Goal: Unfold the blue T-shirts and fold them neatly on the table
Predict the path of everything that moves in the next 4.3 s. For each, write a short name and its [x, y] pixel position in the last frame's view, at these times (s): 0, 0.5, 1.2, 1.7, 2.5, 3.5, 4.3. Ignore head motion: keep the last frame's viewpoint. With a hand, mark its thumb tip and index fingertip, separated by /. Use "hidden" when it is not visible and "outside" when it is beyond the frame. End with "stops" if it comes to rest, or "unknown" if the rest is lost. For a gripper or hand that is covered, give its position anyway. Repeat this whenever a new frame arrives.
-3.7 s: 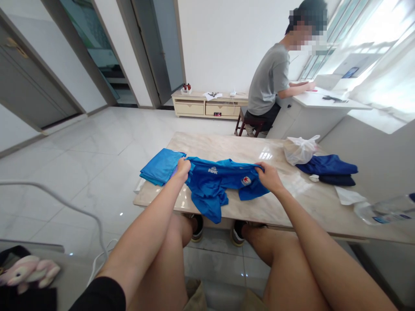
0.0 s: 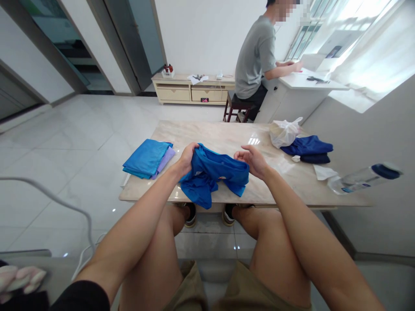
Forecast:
blue T-shirt with white logo and red badge: [208, 173] [204, 177] [209, 169] [211, 171] [222, 205] [214, 205] [216, 178]
right hand: [239, 148]/[238, 159] [203, 170]/[209, 166] [230, 150]/[228, 152] [236, 149]/[234, 148] [263, 167]/[277, 165] [321, 177]/[309, 174] outside/[397, 116]

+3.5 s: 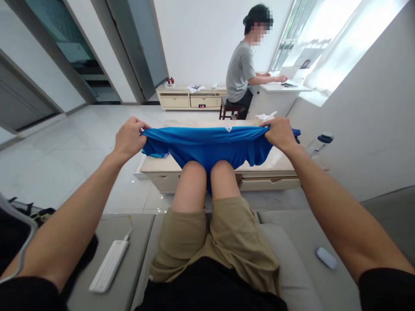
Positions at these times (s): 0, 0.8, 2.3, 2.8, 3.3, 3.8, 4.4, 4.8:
blue T-shirt with white logo and red badge: [207, 147] [207, 126] [212, 158] [213, 158] [212, 147] [212, 147] [214, 150] [214, 152]
left hand: [147, 133]/[151, 131] [133, 105]/[134, 110] [198, 148]/[196, 143] [200, 137]/[199, 133] [196, 146]/[195, 139] [188, 165]/[188, 163] [186, 169]/[187, 172] [196, 160]/[195, 155]
right hand: [265, 129]/[260, 129] [293, 82]/[288, 92] [227, 148]/[233, 144] [227, 138]/[232, 136] [227, 149]/[230, 144] [237, 166]/[236, 164] [244, 177]/[244, 179] [231, 159]/[234, 154]

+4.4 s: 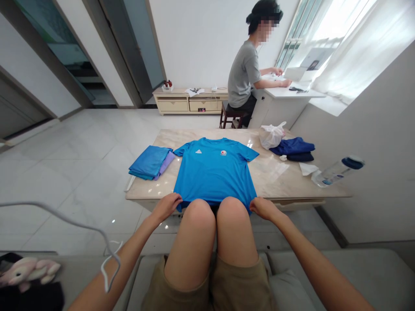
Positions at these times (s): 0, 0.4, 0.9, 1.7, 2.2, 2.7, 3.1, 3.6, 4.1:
blue T-shirt with white logo and red badge: [214, 171] [214, 171] [215, 171] [217, 177] [216, 176] [216, 176] [218, 177] [218, 179] [217, 183]
left hand: [181, 197]/[182, 200] [194, 182]/[192, 174] [194, 180]/[193, 172] [197, 179]/[195, 177] [191, 176]/[191, 172] [194, 177]/[193, 173] [192, 174]/[192, 172] [196, 154]/[192, 154] [196, 163]/[190, 161]
right hand: [251, 205]/[251, 207] [234, 180]/[238, 173] [234, 180]/[239, 172] [239, 168]/[239, 170] [226, 153]/[224, 151] [232, 151]/[231, 152] [237, 152]/[238, 149] [239, 153]/[244, 153] [236, 163]/[241, 161]

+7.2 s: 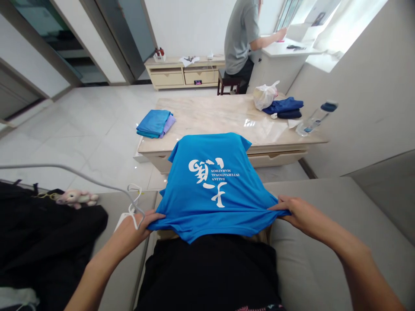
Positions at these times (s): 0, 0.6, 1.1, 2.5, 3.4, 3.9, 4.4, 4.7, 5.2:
blue T-shirt with white logo and red badge: [213, 186] [218, 175] [245, 172] [213, 84] [211, 87] [208, 92] [214, 119] [211, 129] [211, 136]
right hand: [275, 214]/[264, 214] [310, 143]/[302, 132] [300, 87]/[300, 88] unknown

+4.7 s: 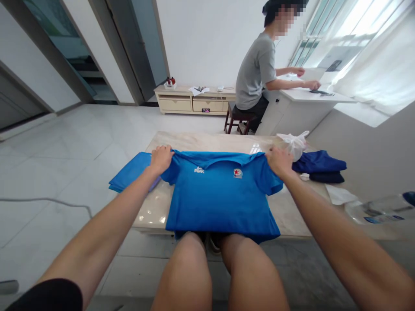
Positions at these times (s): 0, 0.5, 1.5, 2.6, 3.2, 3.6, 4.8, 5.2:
blue T-shirt with white logo and red badge: [219, 194] [218, 200] [218, 198] [218, 192] [220, 179] [220, 186] [220, 198] [220, 205]
left hand: [174, 154]/[172, 152] [192, 197]/[191, 186] [193, 189]/[192, 178] [197, 153]/[194, 146] [184, 221]/[187, 209] [177, 225]/[182, 224] [193, 214]/[190, 201] [191, 211]/[191, 204]
right hand: [265, 155]/[268, 153] [239, 199]/[241, 189] [239, 194]/[243, 184] [232, 152]/[236, 147] [258, 225]/[256, 210] [271, 236]/[259, 229] [241, 214]/[244, 200] [254, 208]/[251, 203]

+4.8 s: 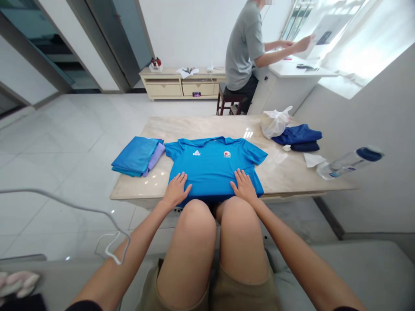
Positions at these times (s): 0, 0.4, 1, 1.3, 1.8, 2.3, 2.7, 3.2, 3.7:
left hand: [190, 185]/[187, 175] [188, 181]/[188, 177] [195, 151]/[194, 144] [194, 155]/[193, 146] [206, 178]/[202, 176] [183, 172]/[182, 172] [177, 166]/[176, 166] [161, 171]/[160, 167] unknown
right hand: [231, 182]/[234, 171] [242, 175]/[240, 173] [225, 150]/[227, 143] [225, 154]/[227, 147] [254, 161]/[255, 162] [261, 163]/[267, 169] [262, 153]/[264, 152] [234, 148]/[232, 148] [235, 157]/[233, 157]

